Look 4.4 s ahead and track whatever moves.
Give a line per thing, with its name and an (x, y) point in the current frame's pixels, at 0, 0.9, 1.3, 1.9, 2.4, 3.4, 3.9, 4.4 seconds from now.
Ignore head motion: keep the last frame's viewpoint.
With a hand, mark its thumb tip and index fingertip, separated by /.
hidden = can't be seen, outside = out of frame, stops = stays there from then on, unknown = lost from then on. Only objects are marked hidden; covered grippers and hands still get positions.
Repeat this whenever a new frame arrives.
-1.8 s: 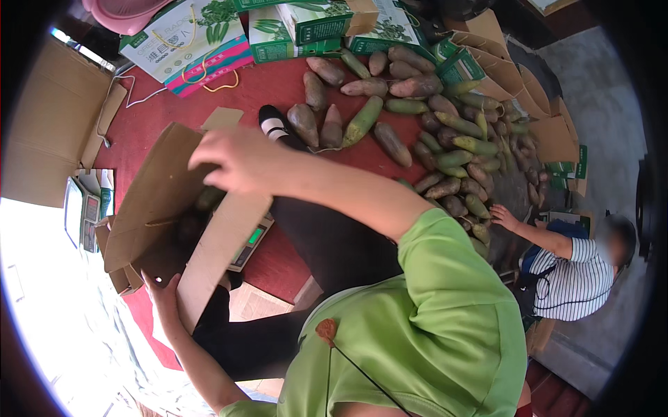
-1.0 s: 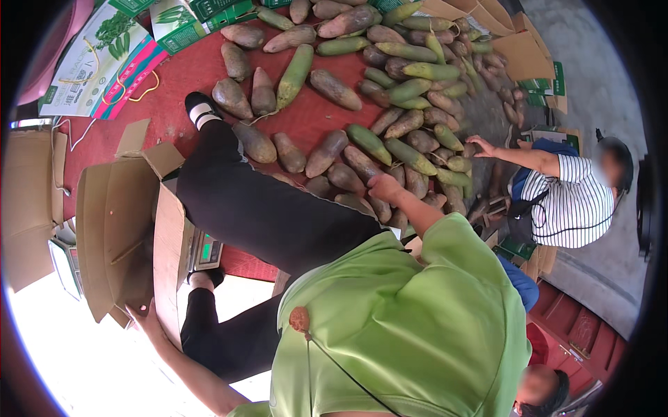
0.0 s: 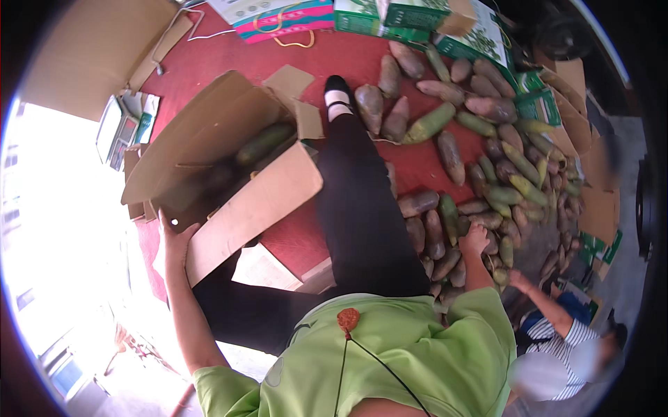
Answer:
open cardboard produce box: (224, 172) (218, 182) (223, 161) (214, 159) (221, 167) (232, 177) stops
green radish: (482, 250) (200, 152) (234, 160) hidden hidden hidden hidden hidden
long curved green radish: hidden hidden (442, 235) (442, 235) (428, 230) (472, 204) (248, 104) (225, 172)
left hand: (196, 227)/(161, 206) (197, 221)/(161, 203) (193, 218)/(161, 199) (187, 217)/(156, 199) (193, 222)/(164, 200) (201, 221)/(159, 202) stops
right hand: (465, 239)/(473, 226) (212, 161)/(186, 132) (416, 135)/(415, 106) (438, 237)/(443, 228) (422, 243)/(418, 218) (481, 212)/(493, 202) (220, 159)/(226, 94) (436, 160)/(438, 146)

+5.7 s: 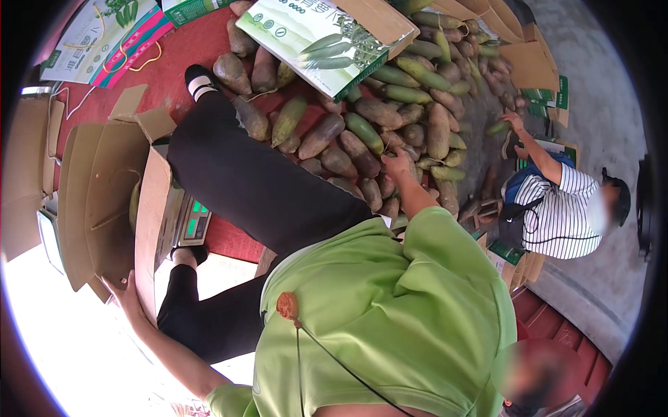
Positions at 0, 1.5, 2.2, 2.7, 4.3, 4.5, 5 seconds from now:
open cardboard produce box: (120, 208) (127, 212) (135, 207) (138, 211) (120, 205) (116, 208) (116, 199)
plump green radish: (363, 132) (355, 130) (218, 151) (127, 179) stops
left hand: (131, 272)/(104, 274) (135, 272)/(106, 274) (139, 269)/(106, 271) (138, 268)/(105, 270) (129, 285)/(107, 277) (130, 288)/(108, 281) (125, 285)/(106, 281)
right hand: (381, 158)/(395, 147) (386, 90)/(377, 88) unknown

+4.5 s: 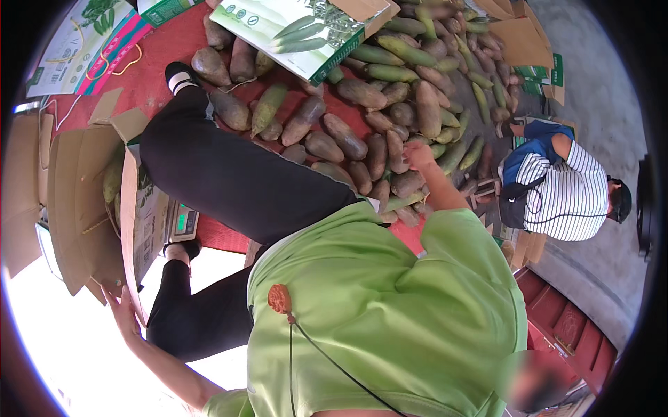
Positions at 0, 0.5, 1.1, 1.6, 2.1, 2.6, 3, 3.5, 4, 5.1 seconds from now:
open cardboard produce box: (106, 208) (106, 200) (106, 210) (105, 211) (114, 214) (116, 215) (115, 216) (116, 210) (116, 210) (101, 233)
brownish purple radish: hidden hidden (381, 191) (365, 169) (204, 43) (77, 230) hidden hidden hidden hidden
left hand: (124, 285)/(104, 281) (119, 283)/(103, 281) (121, 288)/(106, 287) (124, 287)/(104, 282) (130, 280)/(104, 287) (129, 278)/(104, 283) (127, 278)/(104, 283) (112, 285)/(104, 291) (114, 286)/(109, 293) (113, 287)/(118, 287)
right hand: (403, 149)/(402, 145) (390, 190)/(389, 189) (369, 196)/(387, 199) (365, 171)/(369, 171) (216, 66)/(212, 27) (89, 241)/(70, 203) (81, 220)/(66, 190) (211, 42)/(209, 34) (110, 104)/(119, 95) (85, 144)/(96, 137)

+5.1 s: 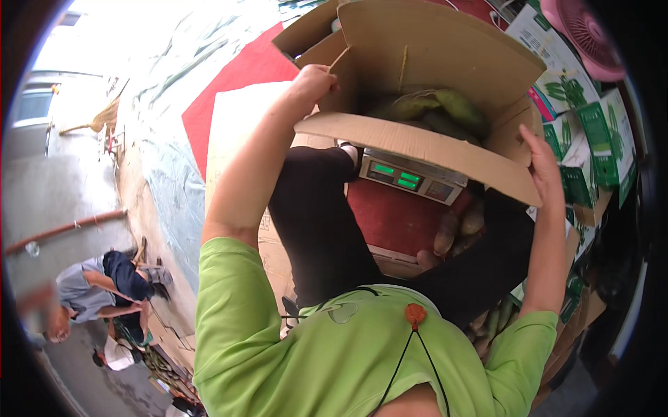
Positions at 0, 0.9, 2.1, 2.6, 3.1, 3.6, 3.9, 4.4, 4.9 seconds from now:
open cardboard produce box: (428, 104) (218, 200) (248, 247) (248, 247) hidden hidden hidden hidden hidden
white and green printed produce box: (543, 263) (543, 263) (543, 263) (543, 256) (534, 257) (552, 275) (598, 228) (468, 87) (429, 96)
left hand: (335, 82)/(334, 89) (179, 225)/(183, 221) (174, 163)/(177, 153) (341, 98)/(354, 81) (432, 157)/(444, 148) (433, 153)/(445, 143) (440, 142)/(454, 128) (443, 138)/(464, 107) (403, 135)/(417, 121)
right hand: (521, 127)/(515, 131) (247, 193)/(259, 187) (502, 133)/(501, 123) (558, 271)/(561, 273) (544, 289)/(544, 293) (556, 270)/(551, 273) (576, 264)/(575, 271) (480, 163)/(486, 156) (551, 211)/(551, 198)

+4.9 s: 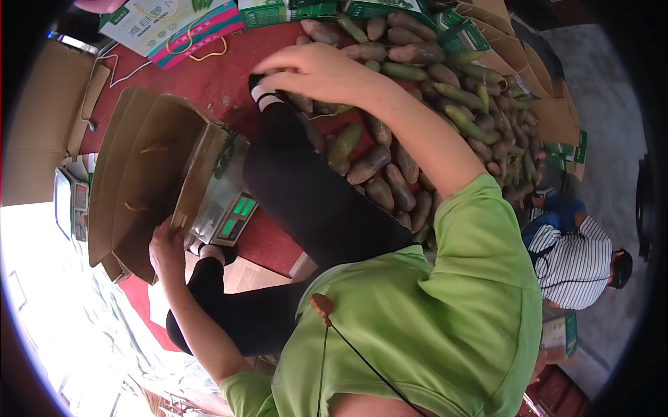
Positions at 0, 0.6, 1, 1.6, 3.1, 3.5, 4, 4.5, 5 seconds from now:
short green radish: (344, 144) (344, 144) (346, 133) (348, 87) (206, 159) stops
brownish purple radish: hidden (407, 156) (407, 156) (407, 156) (407, 156) (407, 156) (407, 156) (402, 156) (323, 98)
left hand: (179, 234)/(170, 215) (188, 241)/(185, 230) (189, 239)/(186, 229) (192, 238)/(191, 228) (188, 241)/(185, 229) (187, 242)/(184, 230) (185, 247)/(183, 233) (189, 243)/(185, 231) (197, 238)/(196, 228)
right hand: (268, 90)/(262, 76) (370, 173)/(363, 152) (343, 156)/(331, 151) (349, 100)/(359, 75) (325, 92)/(317, 70) (385, 173)/(388, 164) (400, 167)/(416, 162) (398, 159)/(405, 164) (353, 120)/(353, 95)

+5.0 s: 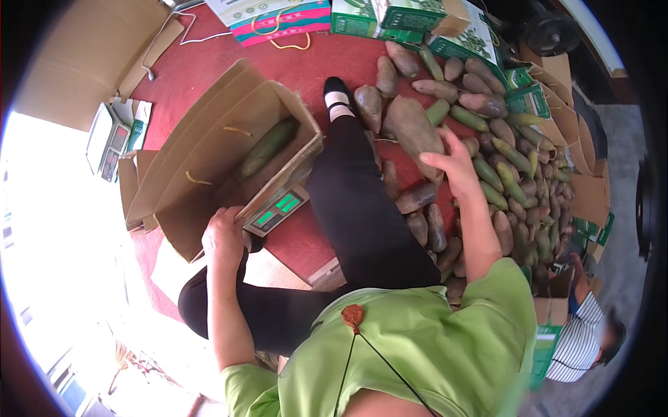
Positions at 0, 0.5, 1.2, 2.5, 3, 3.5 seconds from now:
white and green printed produce box: (224, 156) (217, 161) (220, 164) (214, 156) (210, 161) (208, 163)
brownish purple radish: (415, 133) (210, 169) hidden hidden hidden hidden
left hand: (238, 222)/(240, 211) (234, 219)/(231, 209) (228, 220)/(228, 207) (216, 220)/(215, 208) (218, 218)/(215, 216) (215, 222)/(213, 216)
right hand: (423, 157)/(427, 133) (232, 186)/(232, 162) (313, 144)/(309, 130) (491, 237)/(494, 237) (505, 242)/(501, 248) (491, 230)/(498, 240)

